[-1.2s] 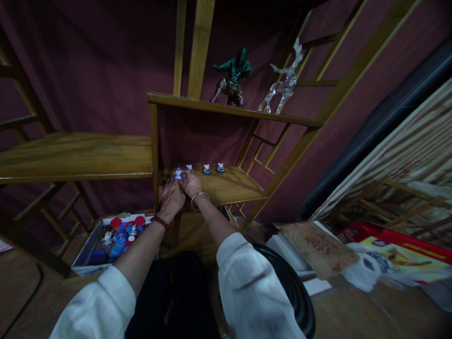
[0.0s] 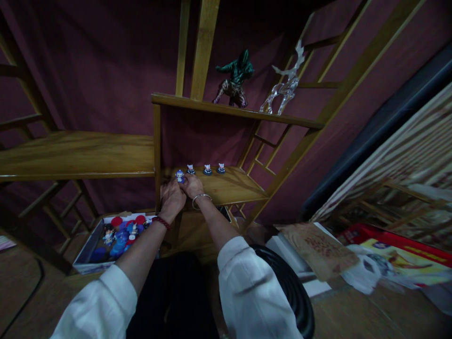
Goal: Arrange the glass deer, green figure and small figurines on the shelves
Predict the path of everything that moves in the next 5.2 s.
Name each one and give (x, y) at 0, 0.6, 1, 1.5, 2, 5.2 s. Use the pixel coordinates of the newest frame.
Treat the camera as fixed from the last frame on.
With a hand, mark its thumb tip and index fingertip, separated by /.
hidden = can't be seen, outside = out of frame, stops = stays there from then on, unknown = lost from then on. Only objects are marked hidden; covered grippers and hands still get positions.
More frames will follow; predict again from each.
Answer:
left hand: (179, 187)/(179, 180) (180, 188)/(180, 183) (181, 190)/(181, 184) (183, 212)/(184, 194) (169, 244)/(165, 224) (127, 240)/(129, 236)
right hand: (179, 183)/(181, 179) (183, 186)/(184, 177) (184, 186)/(185, 179) (185, 195)/(180, 188) (167, 230)/(161, 217) (135, 244)/(133, 238)

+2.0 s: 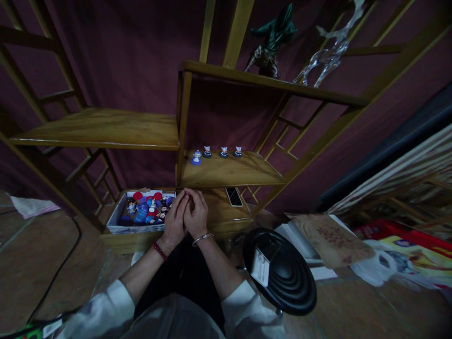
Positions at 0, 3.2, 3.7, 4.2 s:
left hand: (190, 214)/(188, 196) (149, 211)/(150, 209) stops
right hand: (189, 202)/(184, 190) (156, 215)/(154, 210) stops

